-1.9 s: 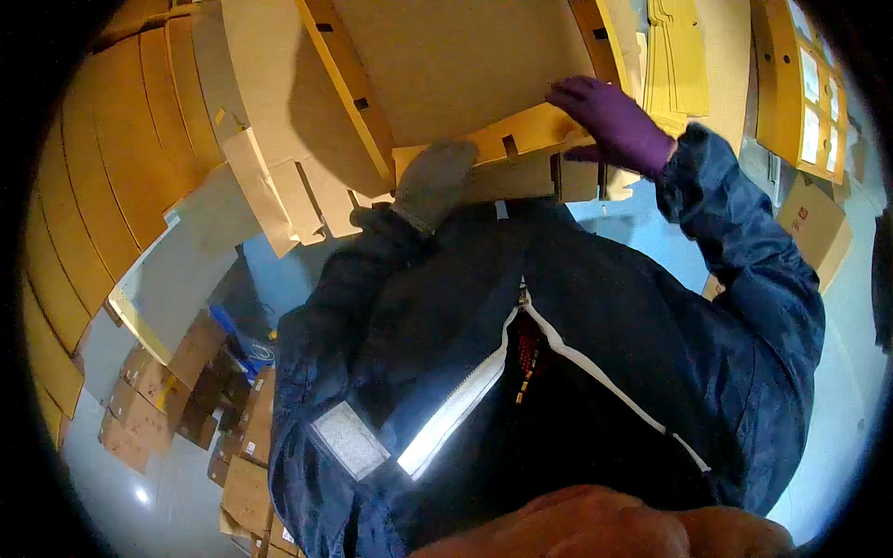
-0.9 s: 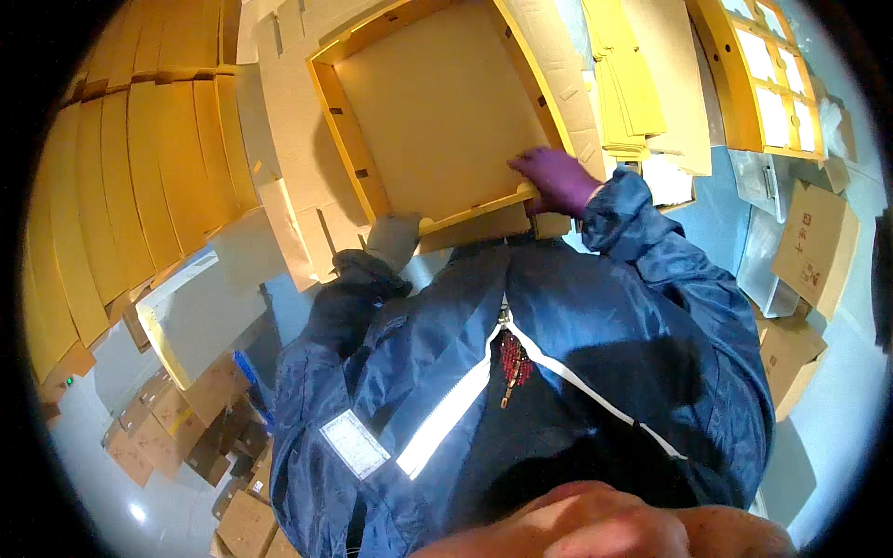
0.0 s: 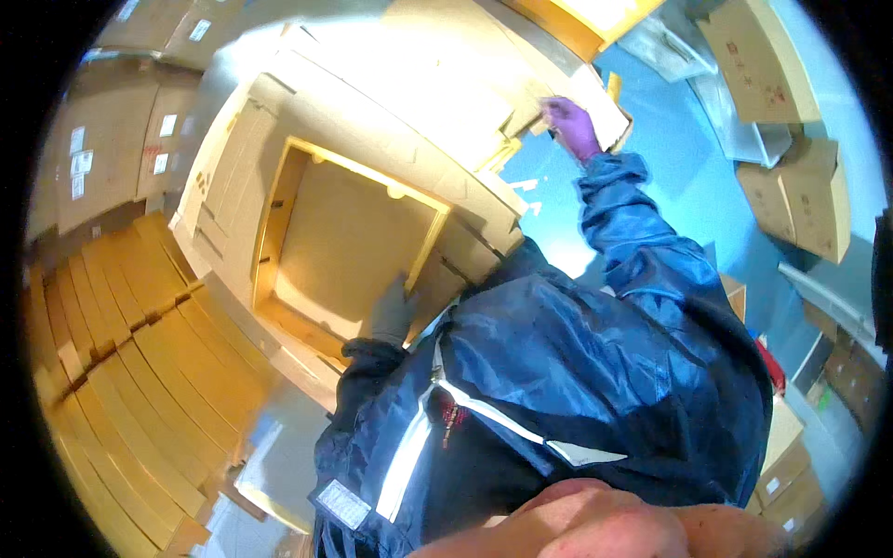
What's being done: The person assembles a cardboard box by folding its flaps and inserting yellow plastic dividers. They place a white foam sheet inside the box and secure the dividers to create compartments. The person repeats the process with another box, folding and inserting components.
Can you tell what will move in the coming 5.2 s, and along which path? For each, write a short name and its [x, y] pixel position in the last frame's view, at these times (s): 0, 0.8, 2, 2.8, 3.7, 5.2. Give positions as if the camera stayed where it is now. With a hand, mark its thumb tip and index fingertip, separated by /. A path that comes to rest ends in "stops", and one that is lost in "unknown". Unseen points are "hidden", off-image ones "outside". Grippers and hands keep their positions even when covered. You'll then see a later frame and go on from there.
yellow cardboard box tray: [349, 248] [360, 246] [377, 269] stops
white foam sheet: hidden [610, 342] [631, 316] [623, 312] [631, 286] [675, 299]
left hand: [426, 291]/[407, 272] [450, 298]/[432, 271] [562, 329]/[555, 312] [539, 337]/[533, 319] [644, 306]/[645, 279] [620, 236]/[599, 202]
right hand: [554, 121]/[551, 108] [606, 368]/[615, 370] [662, 324]/[669, 318] [667, 308]/[672, 307] [646, 292]/[642, 286] [744, 354]/[746, 343]

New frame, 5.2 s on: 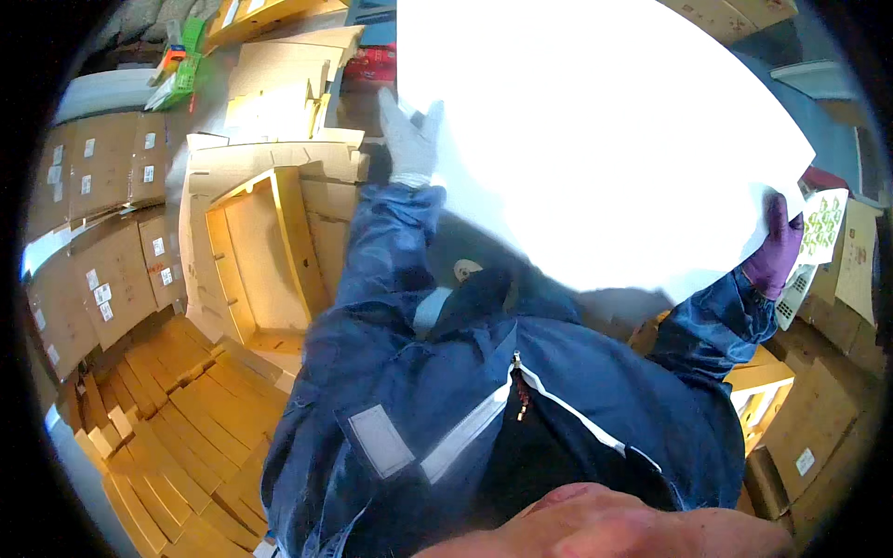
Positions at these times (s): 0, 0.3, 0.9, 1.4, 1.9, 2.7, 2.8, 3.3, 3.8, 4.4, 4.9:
white foam sheet: [593, 146] [553, 109] [426, 119] [450, 145] [644, 68] [323, 181] [298, 203] [300, 252] [267, 220] [326, 282] [316, 267]
left hand: [438, 103]/[396, 86] [353, 73]/[359, 65] [373, 254]/[348, 198] [391, 254]/[345, 258] [584, 86]/[573, 61] [238, 276]/[248, 275] [244, 300]/[248, 299] [275, 324]/[280, 323] [299, 290]/[310, 276] [370, 329]/[377, 331] [293, 327]/[293, 341]
right hand: [774, 195]/[770, 179] [752, 123]/[742, 107] [524, 101]/outside [564, 63]/[550, 47] [744, 62]/[729, 61] [260, 30]/[295, 30] [220, 93]/[265, 71] [221, 167]/[251, 139] [184, 169]/[200, 144] [268, 268]/[269, 239] [260, 222]/[282, 199]

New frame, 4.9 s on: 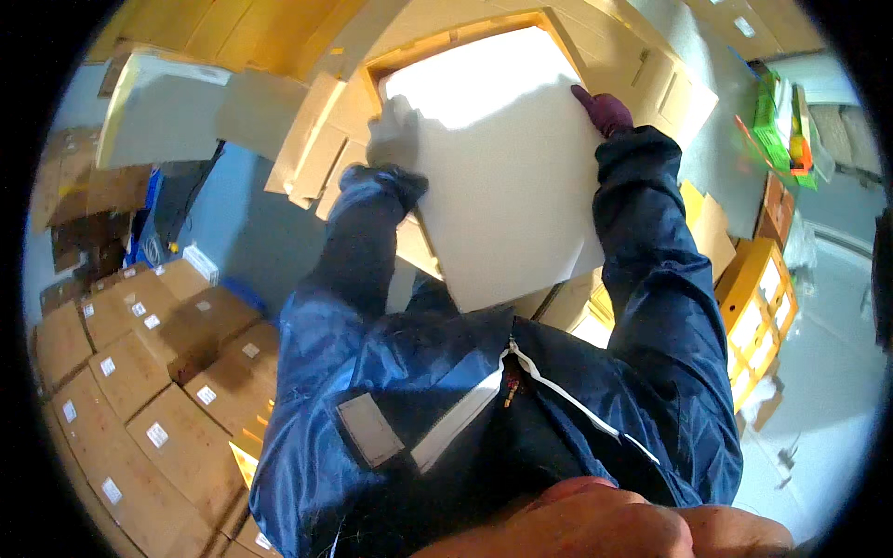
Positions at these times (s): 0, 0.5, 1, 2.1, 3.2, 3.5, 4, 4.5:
yellow cardboard box tray: [481, 146] [481, 146] [481, 146] [481, 146] [481, 146] [544, 153] [530, 132] [510, 137]
white foam sheet: [502, 160] [528, 183] [535, 190] [541, 172] [538, 150] [545, 153] [551, 158] [551, 158]
left hand: [420, 115]/[393, 102] [441, 288]/[428, 216] [439, 294]/[427, 233] [457, 247]/[438, 194] [524, 149]/[520, 109] [519, 54]/[519, 35] [427, 130]/[410, 125] [425, 164]/[406, 129]
right hand: [574, 89]/[586, 114] [620, 157]/[620, 184] [600, 266]/[639, 205] [597, 275]/[617, 233] [584, 156]/[616, 141] [601, 160]/[629, 151] [655, 324]/[665, 332] [667, 299]/[678, 306]

